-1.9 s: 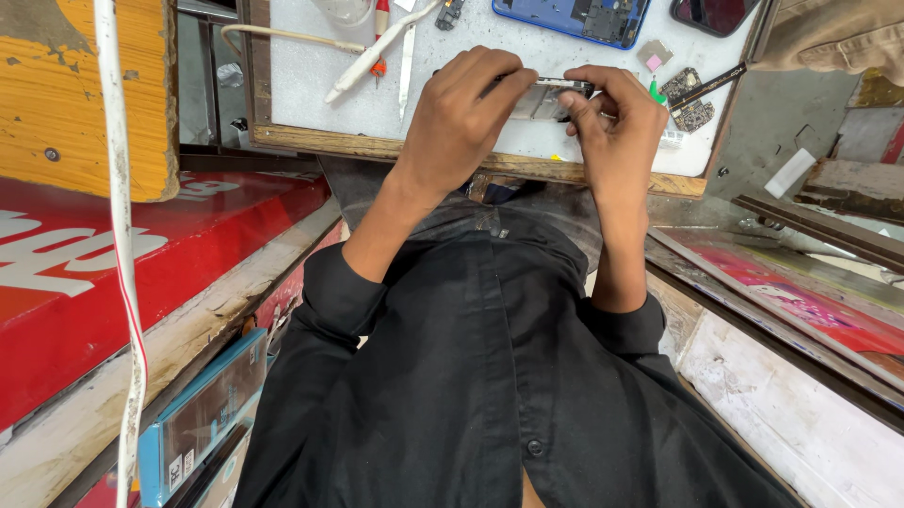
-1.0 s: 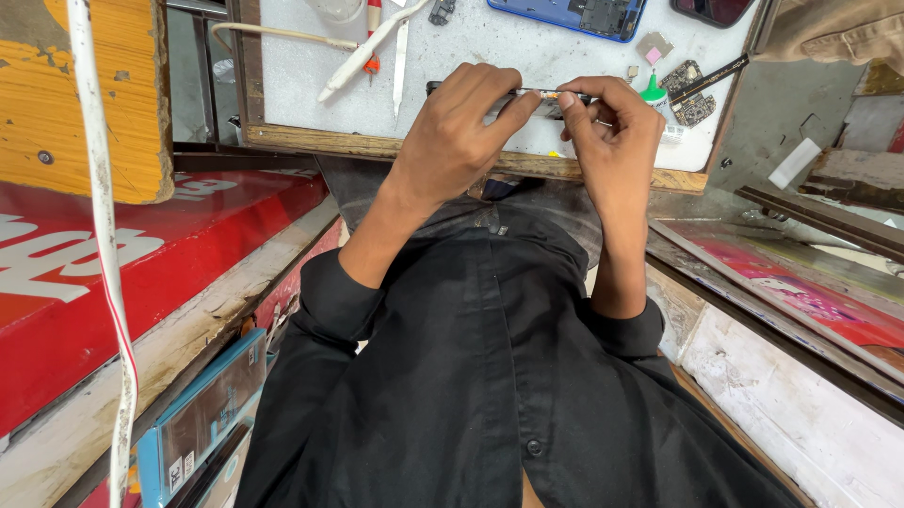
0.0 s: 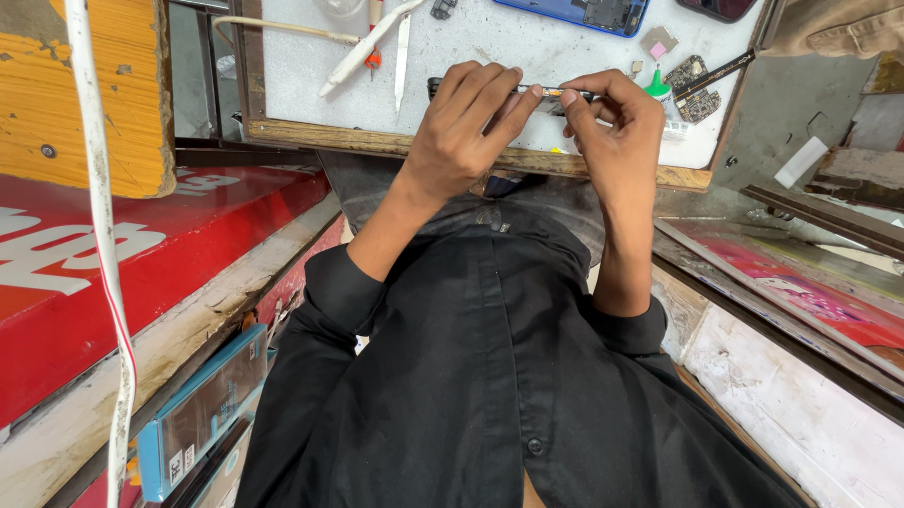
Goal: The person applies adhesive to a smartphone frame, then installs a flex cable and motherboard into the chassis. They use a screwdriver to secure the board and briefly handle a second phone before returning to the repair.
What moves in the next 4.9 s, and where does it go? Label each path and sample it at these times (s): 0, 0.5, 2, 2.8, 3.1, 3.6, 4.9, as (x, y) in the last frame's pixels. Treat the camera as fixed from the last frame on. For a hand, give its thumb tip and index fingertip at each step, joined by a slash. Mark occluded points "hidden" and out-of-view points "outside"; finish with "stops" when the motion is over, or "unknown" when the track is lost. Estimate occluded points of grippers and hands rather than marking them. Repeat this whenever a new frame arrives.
smartphone chassis frame: (516, 93) (517, 98) (517, 104) (515, 112) (519, 114) (511, 112) (514, 97)
left hand: (523, 105)/(535, 84) (526, 111)/(535, 95) (515, 119)/(533, 102) (522, 137)/(545, 115) (513, 138)/(529, 116) (511, 135)/(532, 112) (498, 93)/(527, 54)
right hand: (564, 97)/(566, 94) (565, 101)/(568, 102) (557, 105)/(560, 105) (554, 114)/(557, 110) (554, 113)/(556, 112) (570, 122)/(567, 102) (553, 92)/(563, 80)

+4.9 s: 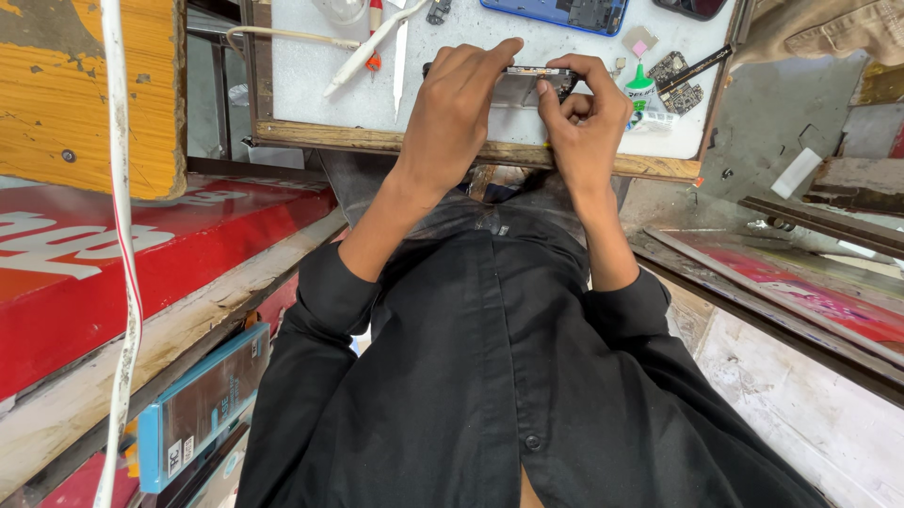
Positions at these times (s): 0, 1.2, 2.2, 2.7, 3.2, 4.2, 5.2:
left hand: (489, 80)/(514, 39) (497, 83)/(530, 65) (488, 88)/(525, 51) (497, 102)/(538, 73) (489, 98)/(539, 51) (536, 88)/(545, 68) (495, 93)/(512, 78)

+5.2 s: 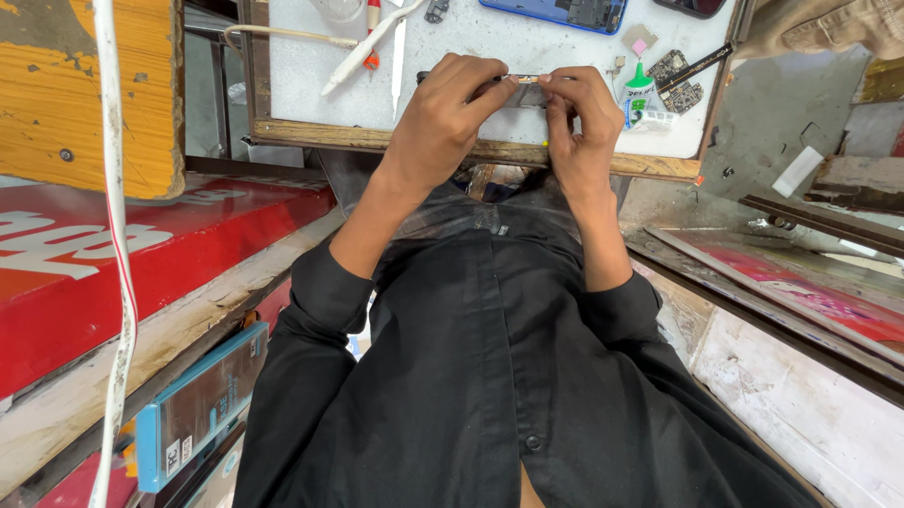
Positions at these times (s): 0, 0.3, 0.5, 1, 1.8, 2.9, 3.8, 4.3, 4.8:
smartphone chassis frame: (504, 89) (503, 88) (501, 87) (501, 94) (502, 84) (502, 83) (500, 78) (489, 79) (488, 69)
left hand: (493, 93)/(511, 78) (489, 94)/(509, 77) (483, 98)/(509, 78) (499, 101)/(511, 89) (485, 83)/(508, 65) (478, 83)/(505, 59) (491, 55)/(508, 0) (501, 121)/outside (495, 112)/(515, 4)
right hand: (552, 90)/(546, 79) (549, 93)/(545, 82) (540, 88)/(545, 81) (542, 86)/(548, 85) (535, 68)/(542, 68) (536, 66)/(538, 61) (547, 70)/(566, 26) (639, 68)/(640, 43) (689, 92)/(708, 74)

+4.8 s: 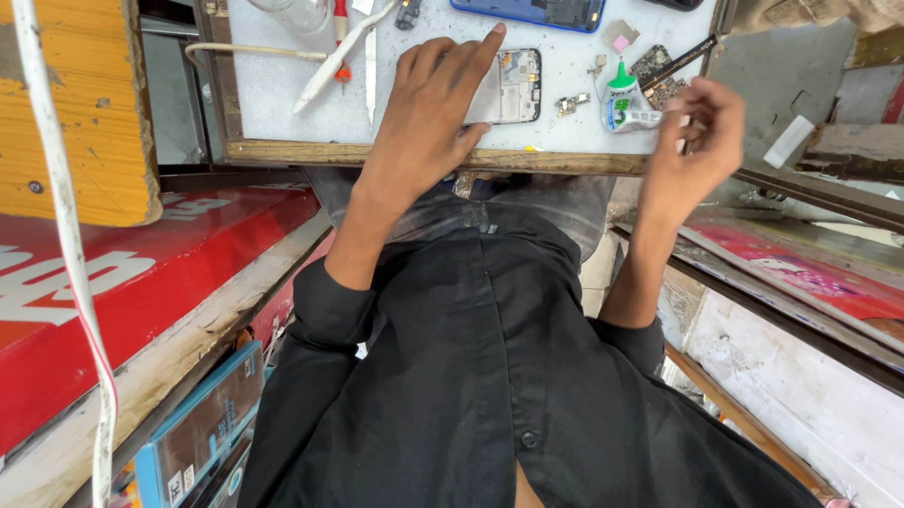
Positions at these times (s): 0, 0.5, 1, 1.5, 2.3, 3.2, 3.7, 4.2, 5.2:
phone motherboard: (658, 76) (658, 76) (658, 76) (668, 85) (684, 99) (752, 72) (707, 57) (620, 62) (489, 74)
black flex ribbon cable: (679, 63) (679, 63) (679, 63) (701, 49) (648, 56) (653, 48) (657, 58) (659, 61) (643, 49)
left hand: (482, 130)/(496, 29) (524, 114)/(510, 109) (535, 105)/(538, 96) (661, 73)/(687, 47) (656, 16)/(637, 11) (678, 95)/(695, 78) (638, 49)/(653, 14) (603, 115)/(623, 36) (492, 123)/(461, 59)
right hand: (675, 101)/(693, 84) (646, 129)/(640, 110) (643, 103)/(687, 82) (666, 93)/(690, 60) (704, 106)/(720, 95) (774, 94)/(798, 72) (720, 87)/(731, 68) (643, 88)/(645, 72) (678, 80)/(681, 62)

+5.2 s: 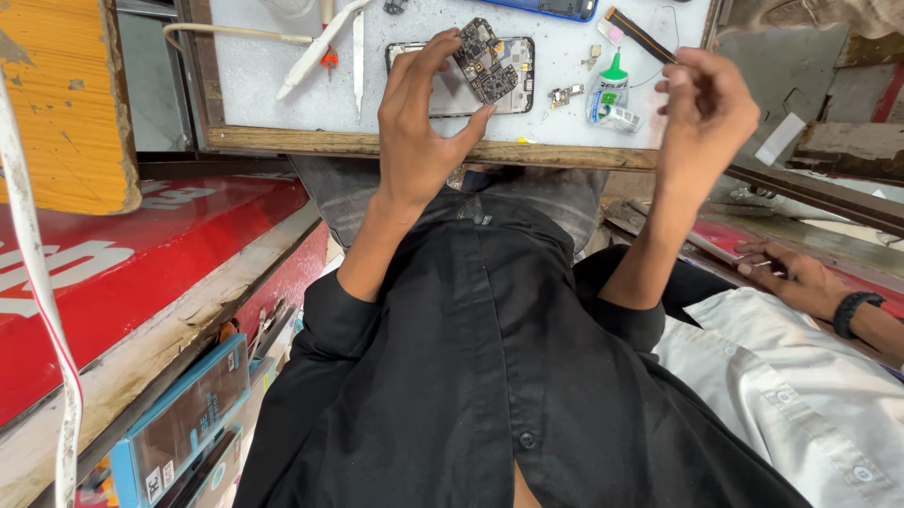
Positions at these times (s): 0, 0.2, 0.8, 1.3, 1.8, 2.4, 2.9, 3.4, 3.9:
phone motherboard: (484, 61) (489, 60) (511, 71) (516, 77) (522, 86) (519, 93) (509, 100) (504, 105) (495, 114)
black flex ribbon cable: (643, 38) (628, 24) (616, 37) (632, 46) stops
small camera module: (593, 54) (593, 54) (580, 69) (568, 83) (549, 89) (537, 88) hidden hidden hidden
left hand: (487, 110)/(456, 42) (492, 108)/(461, 42) (512, 118)/(487, 51) (516, 124)/(496, 54) (519, 136)/(506, 57) (514, 144)/(518, 79) (515, 127)/(514, 94) (512, 118)/(518, 95) (509, 114)/(510, 78)
right hand: (678, 70)/(681, 51) (614, 61)/(627, 41) (612, 51)/(619, 44) (578, 76)/(572, 61) (553, 91)/(553, 80) (541, 85)/(547, 63) (530, 105)/(534, 69) (528, 111)/(526, 80) (520, 123)/(520, 88)

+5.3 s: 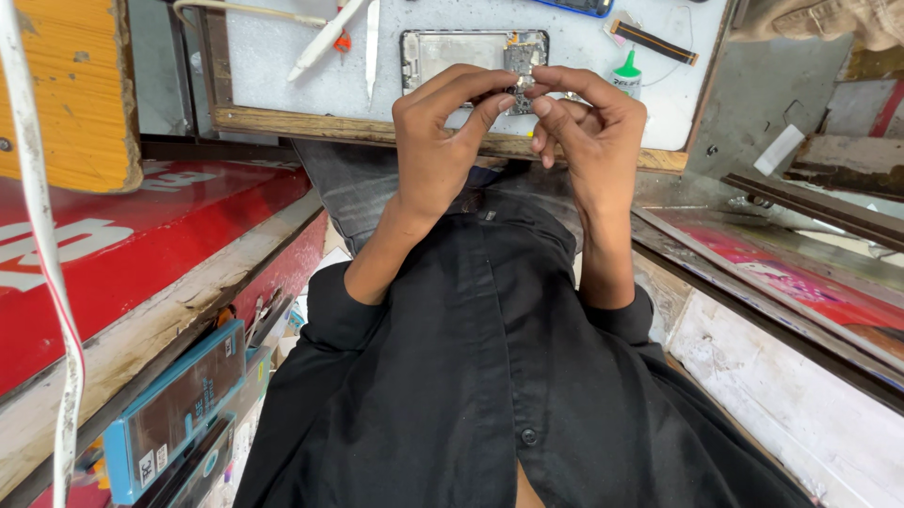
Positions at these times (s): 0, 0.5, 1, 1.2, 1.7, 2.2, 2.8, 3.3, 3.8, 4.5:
small camera module: hidden (530, 103) (529, 103) (528, 107) (534, 111) (528, 123) (545, 122) (553, 142) (559, 157) (561, 154)
left hand: (510, 99)/(512, 77) (519, 112)/(521, 88) (518, 116)/(518, 94) (519, 118)/(519, 96) (526, 126)/(523, 107) (529, 134)/(519, 113) (525, 126)/(530, 95) (542, 150)/(538, 129) (536, 150)/(543, 130) (547, 157)/(543, 144)
right hand: (540, 102)/(539, 78) (538, 101)/(541, 91) (534, 104)/(545, 99) (535, 105)/(546, 99) (542, 109)/(552, 103) (545, 124)/(534, 117) (558, 116)/(554, 109) (567, 137)/(555, 126) (574, 148)/(562, 146) (577, 141)/(558, 140)

